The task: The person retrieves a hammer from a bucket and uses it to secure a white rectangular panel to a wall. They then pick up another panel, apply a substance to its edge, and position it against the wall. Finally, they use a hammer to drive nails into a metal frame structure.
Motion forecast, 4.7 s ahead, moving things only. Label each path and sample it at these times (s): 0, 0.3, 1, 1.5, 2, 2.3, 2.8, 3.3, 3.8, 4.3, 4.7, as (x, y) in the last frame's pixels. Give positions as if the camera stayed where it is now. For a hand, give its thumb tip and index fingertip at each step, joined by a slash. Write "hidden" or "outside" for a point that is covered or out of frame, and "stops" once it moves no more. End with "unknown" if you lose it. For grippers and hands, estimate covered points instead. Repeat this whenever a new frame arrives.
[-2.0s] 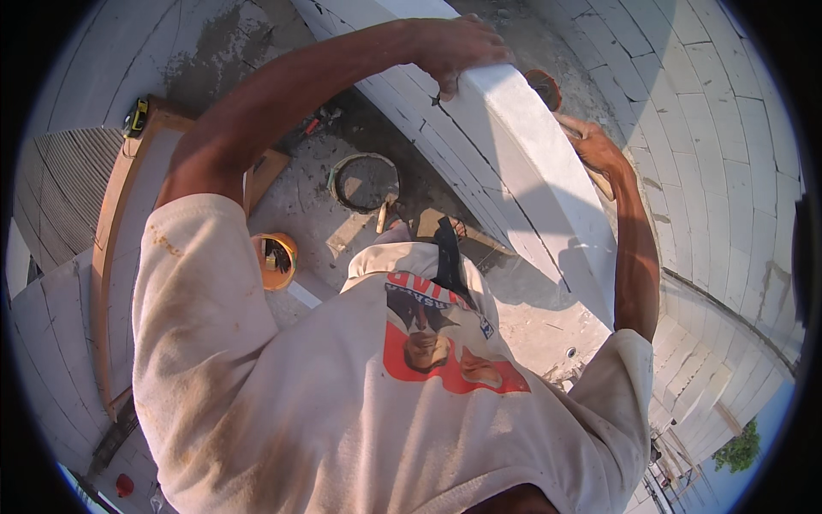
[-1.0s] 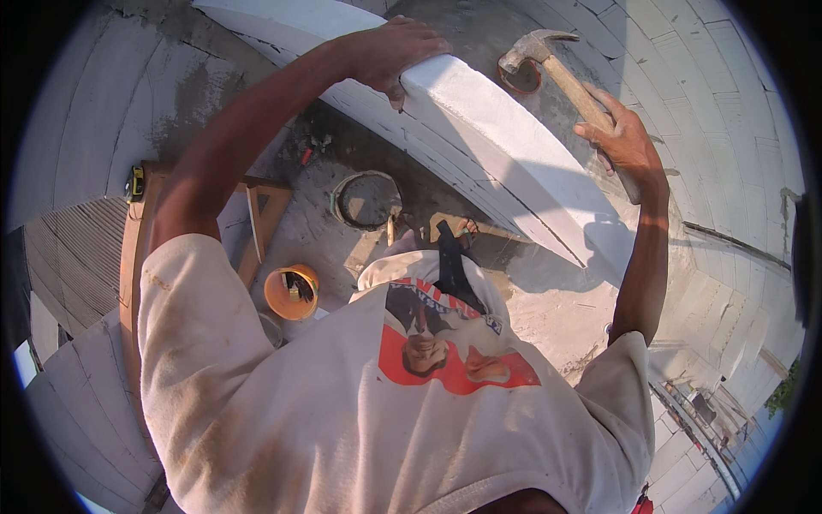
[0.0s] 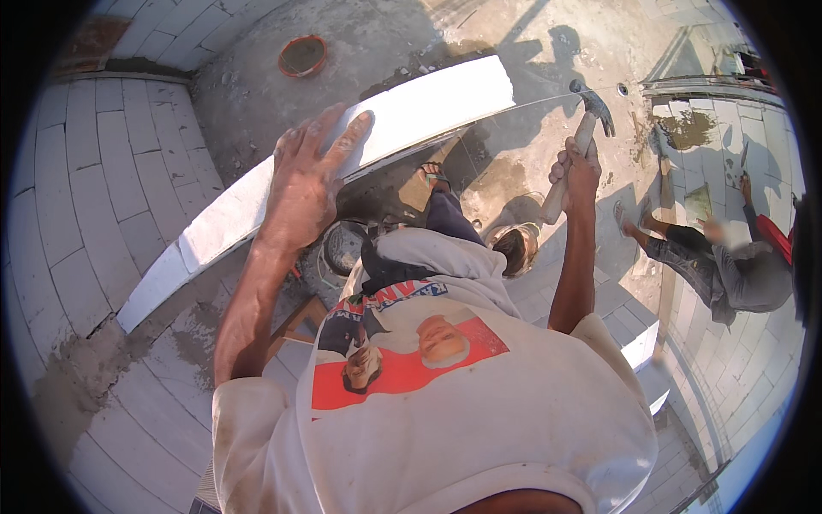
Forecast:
claw hammer with wooden handle: (579, 144) (560, 137) (531, 143) (543, 144) (556, 131) (548, 134) (548, 179) (424, 31) (389, 49) (369, 69) (368, 71)
left hand: (326, 177)/(368, 120) (325, 183)/(366, 126) (329, 181)/(365, 125) (327, 184)/(363, 129) (333, 190)/(365, 131) (331, 193)/(369, 135) (301, 191)/(287, 146) (289, 214)/(250, 159) (321, 177)/(310, 124) (317, 181)/(307, 128) (322, 177)/(313, 124)
right hand: (564, 143)/(566, 133) (553, 140)/(554, 125) (530, 146)/(532, 124) (535, 154)/(539, 127) (545, 144)/(546, 120) (536, 146)/(538, 124) (550, 204)/(547, 174) (434, 93)/(432, 26) (410, 57)/(395, 34) (393, 68)/(367, 65) (393, 70)/(364, 63)

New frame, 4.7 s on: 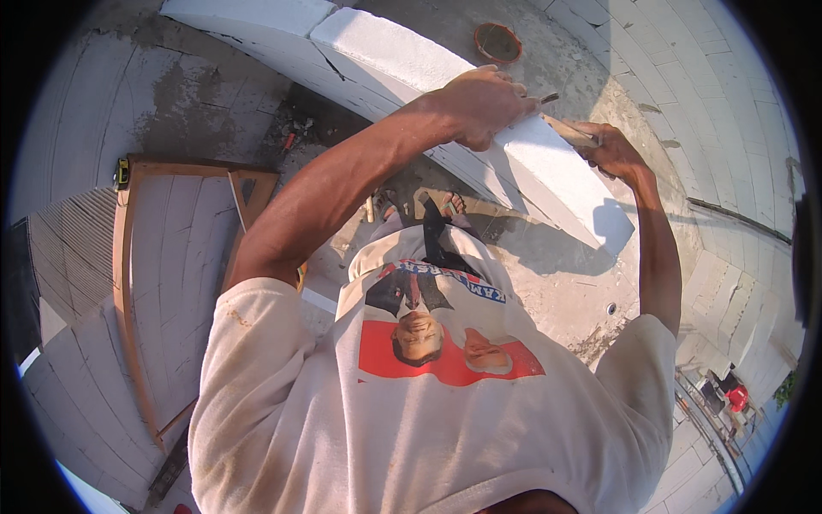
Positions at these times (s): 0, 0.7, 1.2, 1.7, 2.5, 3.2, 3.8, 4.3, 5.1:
claw hammer with wooden handle: (568, 131) (558, 64) (486, 4) (437, 36) (456, 189) (574, 286) (564, 298) (485, 246) hidden
left hand: (479, 134)/(524, 109) (332, 17)/outside (346, 14)/outside (347, 19)/outside (326, 11)/outside (437, 66)/(433, 44) (437, 70)/(427, 52) (348, 187)/(346, 190) (292, 245)/(292, 261)
right hand: (580, 153)/(571, 125) (561, 127)/(565, 105) (479, 63)/(493, 38) (464, 73)/(465, 51) (462, 232)/(478, 181) (563, 294)/(584, 283) (557, 295)/(563, 288) (485, 275)/(494, 261) (432, 270)/(436, 268)

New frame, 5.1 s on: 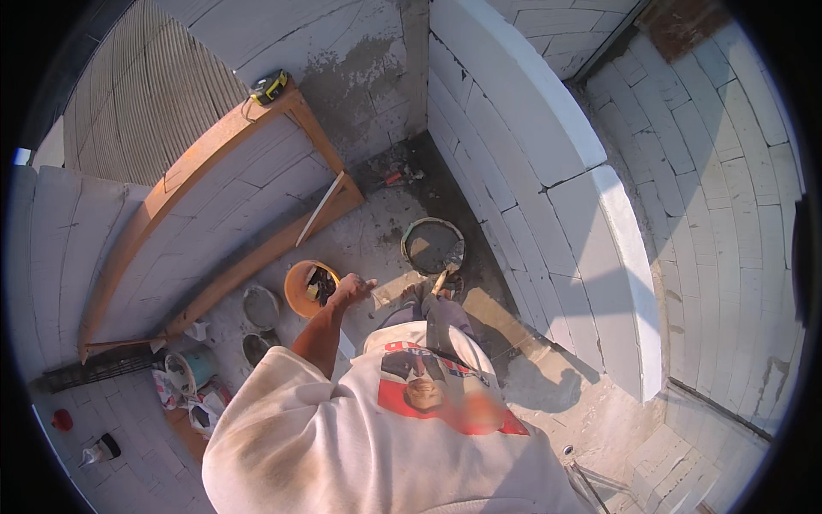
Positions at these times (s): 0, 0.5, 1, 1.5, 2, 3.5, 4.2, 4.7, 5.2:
claw hammer with wooden handle: hidden hidden hidden (408, 344) (399, 346) (610, 304) (638, 272) stops
left hand: (377, 282)/(364, 295) (405, 90)/(404, 103) outside outside outside (458, 7)/outside (385, 269)/(381, 261) (488, 357)/(479, 338) (518, 402)/(519, 387)
right hand: (475, 364)/(476, 364) (479, 321)/(480, 323) (426, 347)/(425, 353) (385, 346)/(384, 350) (380, 340)/(380, 346) (584, 322)/(606, 329) (523, 344)/(535, 338) (354, 449)/(358, 447) (446, 419)/(448, 419)

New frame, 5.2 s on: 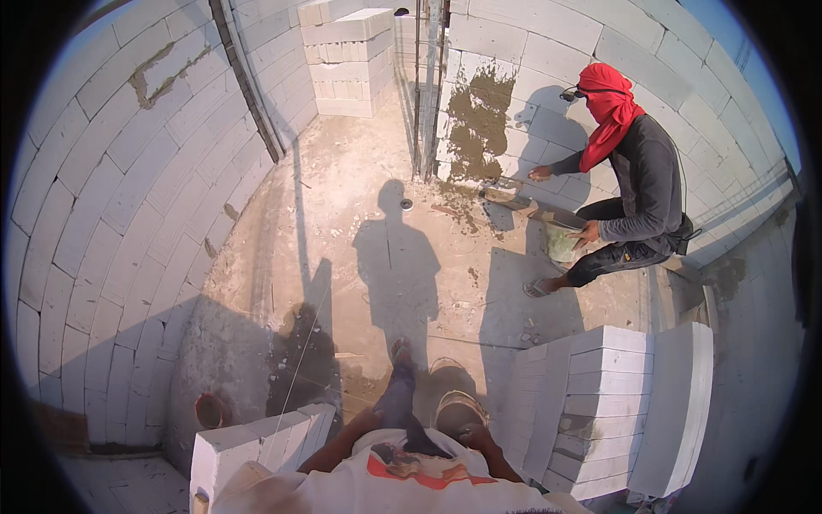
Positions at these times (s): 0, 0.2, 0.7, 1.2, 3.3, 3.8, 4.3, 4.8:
claw hammer with wooden handle: (200, 504) (200, 504) (200, 504) (200, 504) (200, 504) outside outside outside
left hand: (382, 411)/(372, 410) (369, 370)/(362, 366) (390, 263)/(387, 261) (385, 229)/(384, 233) (453, 377)/(458, 365) (470, 417)/(469, 413) outside outside
right hand: (460, 435)/(460, 427) (474, 387)/(474, 375) (471, 270)/(471, 268) (432, 69)/(437, 69) (217, 445)/(201, 450) outside/(188, 505) outside/(194, 503) outside

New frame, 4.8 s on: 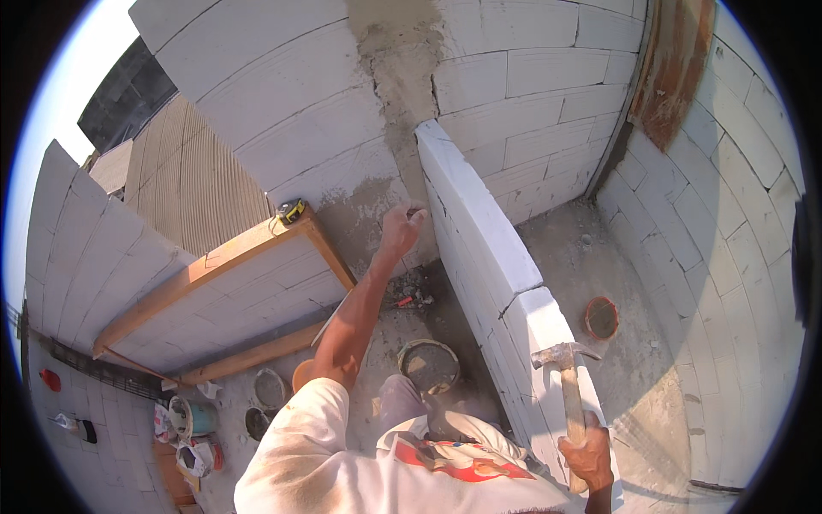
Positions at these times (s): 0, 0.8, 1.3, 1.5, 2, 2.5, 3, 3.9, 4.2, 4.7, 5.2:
claw hammer with wooden handle: (573, 401) (454, 360) (446, 308) (432, 283) (431, 159) (444, 72) (447, 46) (446, 27) (454, 23) (428, 32) (460, 137)
white guide string with nail: hidden hidden (479, 137) (486, 99) (470, 68) (453, 67) (449, 62) (449, 58) (441, 60) (456, 68) (455, 70)
left hand: (423, 211)/(421, 206) (454, 145)/(456, 142) (406, 29)/(408, 26) (391, 1)/outside outside outside (383, 1)/outside (382, 1)/outside outside outside (377, 1)/outside
right hand: (559, 441)/(574, 421) (424, 390)/(444, 388) (424, 339)/(441, 331) (415, 314)/(427, 305) (416, 186)/(444, 158) (432, 83)/(456, 62) (432, 58)/(455, 35) (421, 46)/(440, 21) (422, 38)/(442, 21) (422, 47)/(434, 20) (423, 137)/(439, 129)

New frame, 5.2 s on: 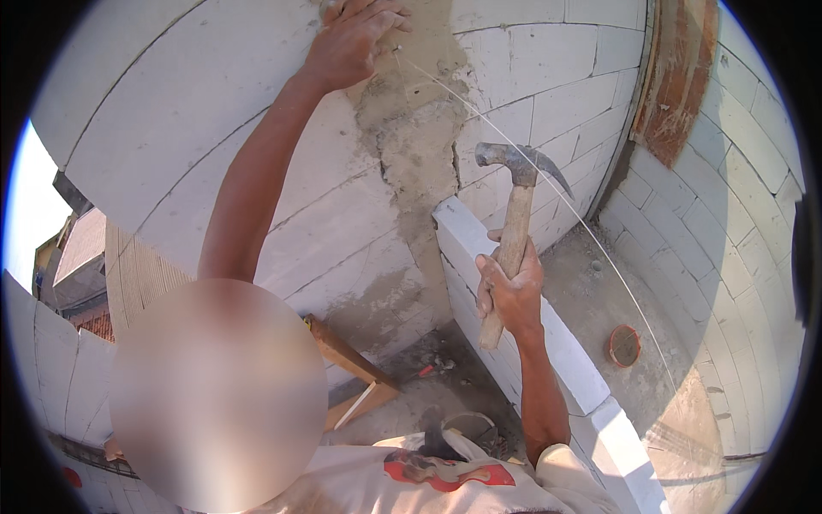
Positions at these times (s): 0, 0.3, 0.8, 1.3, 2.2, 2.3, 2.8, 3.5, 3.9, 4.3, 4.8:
claw hammer with wooden handle: (514, 234) (506, 428) (621, 429) (623, 403) hidden hidden hidden hidden hidden hidden hidden
left hand: (388, 37)/(403, 15) (384, 46)/(395, 20) (430, 450)/(438, 439) (481, 492)/(480, 481) outside outside unknown
right hand: (485, 260)/(500, 240) (494, 447)/(511, 433) (618, 460)/(634, 437) outside outside outside outside unknown

